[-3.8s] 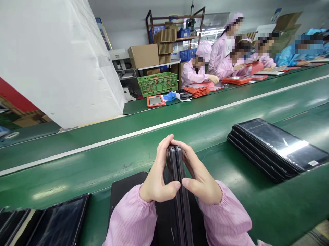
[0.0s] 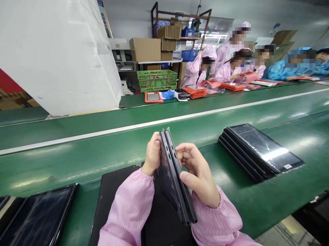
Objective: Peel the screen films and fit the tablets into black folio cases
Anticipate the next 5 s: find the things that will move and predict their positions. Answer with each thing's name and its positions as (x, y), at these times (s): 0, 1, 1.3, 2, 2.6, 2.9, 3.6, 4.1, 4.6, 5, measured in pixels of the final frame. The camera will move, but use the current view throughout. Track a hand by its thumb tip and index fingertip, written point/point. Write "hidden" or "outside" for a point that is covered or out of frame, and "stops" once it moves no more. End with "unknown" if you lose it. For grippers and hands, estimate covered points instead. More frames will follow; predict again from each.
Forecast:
grey tablet with clear film: (172, 179) (175, 184) (174, 180) (175, 188) (177, 185) (187, 172) (192, 172) (192, 174) (196, 183) (197, 184)
grey tablet with clear film: (180, 176) (183, 182) (182, 178) (183, 186) (186, 182) (199, 166) (204, 166) (205, 168) (210, 179) (211, 180)
right hand: (176, 171)/(176, 151) (182, 174)/(177, 146) (180, 170)/(176, 144) (181, 178)/(177, 146) (186, 173)/(177, 143) (199, 161)/(185, 139) (205, 163)/(191, 141) (206, 163)/(192, 143) (207, 168)/(194, 144) (207, 168)/(195, 145)

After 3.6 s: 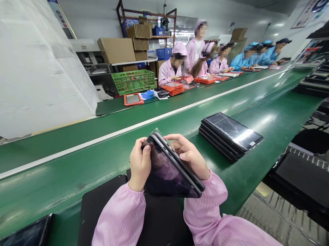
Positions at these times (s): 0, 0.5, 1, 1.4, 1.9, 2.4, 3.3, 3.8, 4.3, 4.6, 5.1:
grey tablet with clear film: (169, 169) (169, 171) (172, 179) (173, 180) (175, 191) (174, 199) (175, 201) (175, 198) (163, 196) (137, 177) (137, 177)
grey tablet with clear film: (179, 161) (180, 163) (184, 173) (185, 173) (188, 185) (187, 192) (188, 197) (189, 195) (184, 177) (142, 169) (142, 171)
left hand: (147, 144)/(149, 142) (147, 145)/(149, 144) (149, 149)/(151, 147) (151, 150)/(152, 148) (155, 156)/(157, 151) (154, 159)/(159, 152) (153, 160)/(160, 153) (154, 157)/(160, 151) (128, 142)/(139, 146) (99, 135)/(113, 142) (108, 137)/(119, 140)
right hand: (178, 157)/(163, 139) (179, 158)/(164, 141) (178, 163)/(165, 142) (177, 163)/(166, 142) (178, 185)/(168, 146) (175, 166)/(167, 149) (177, 162)/(170, 153) (172, 179)/(167, 148) (174, 199)/(169, 152) (164, 208)/(148, 181) (146, 184)/(143, 182)

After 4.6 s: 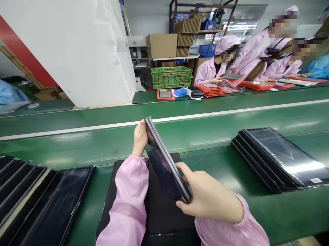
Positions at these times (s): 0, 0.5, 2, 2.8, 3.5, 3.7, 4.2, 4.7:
grey tablet with clear film: (164, 164) (164, 164) (170, 181) (170, 187) (170, 176) (169, 174) stops
grey tablet with clear film: (170, 159) (169, 161) (177, 180) (177, 186) (178, 175) (176, 172) stops
left hand: (143, 119)/(149, 128) (148, 123)/(153, 128) (156, 129)/(171, 128) (157, 126)/(171, 135) (155, 123)/(166, 129) (153, 122)/(164, 128) stops
right hand: (184, 201)/(173, 171) (172, 174)/(168, 171) (175, 153)/(171, 149) (175, 161)/(173, 153) (175, 167)/(168, 145) (179, 184)/(169, 146) (174, 163)/(167, 149) (176, 174)/(165, 148)

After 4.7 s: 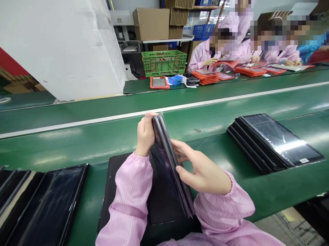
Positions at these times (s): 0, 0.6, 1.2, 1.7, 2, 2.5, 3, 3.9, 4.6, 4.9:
grey tablet with clear film: (170, 167) (170, 163) (171, 164) (170, 164) (169, 165) (173, 170) (160, 154) (164, 177) (148, 184) (121, 185)
grey tablet with clear film: (177, 164) (177, 163) (178, 165) (178, 165) (178, 164) (182, 165) (171, 147) (172, 170) hidden hidden
right hand: (177, 168)/(164, 141) (182, 167)/(170, 145) (182, 163)/(168, 145) (183, 168)/(168, 144) (180, 167)/(168, 144) (171, 164)/(165, 153) (173, 174)/(164, 148) (186, 219)/(170, 164) (158, 178)/(162, 158) (144, 166)/(145, 153)

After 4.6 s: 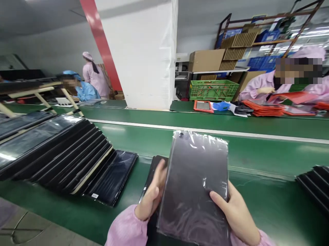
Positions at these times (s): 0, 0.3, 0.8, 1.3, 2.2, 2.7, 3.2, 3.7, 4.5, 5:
grey tablet with clear film: (195, 188) (174, 178) (168, 171) (168, 176) (237, 191) (213, 200) (207, 199) (196, 189) stops
grey tablet with clear film: hidden hidden hidden hidden (156, 184) (147, 177) (154, 181) (160, 181) (175, 183) (170, 185)
left hand: (162, 193)/(173, 172) (167, 205)/(170, 186) (164, 197)/(166, 193) (163, 197)/(164, 187) (150, 194)/(146, 191) (146, 199)/(143, 193) (146, 193)/(145, 192) (147, 208)/(148, 197) (159, 213)/(156, 201) (153, 208)/(156, 198)
right hand: (206, 187)/(206, 174) (193, 172)/(194, 163) (155, 202)/(150, 207) unknown

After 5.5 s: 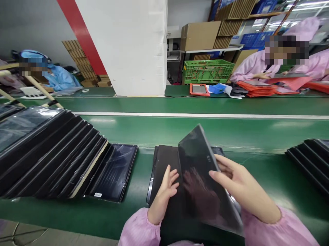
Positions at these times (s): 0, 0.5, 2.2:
grey tablet with clear film: (207, 181) (167, 179) (170, 183)
left hand: (176, 188)/(175, 167) (155, 175)/(155, 170) (158, 175)/(159, 174)
right hand: (204, 170)/(196, 156) (223, 173)/(216, 166) (188, 185)/(188, 173)

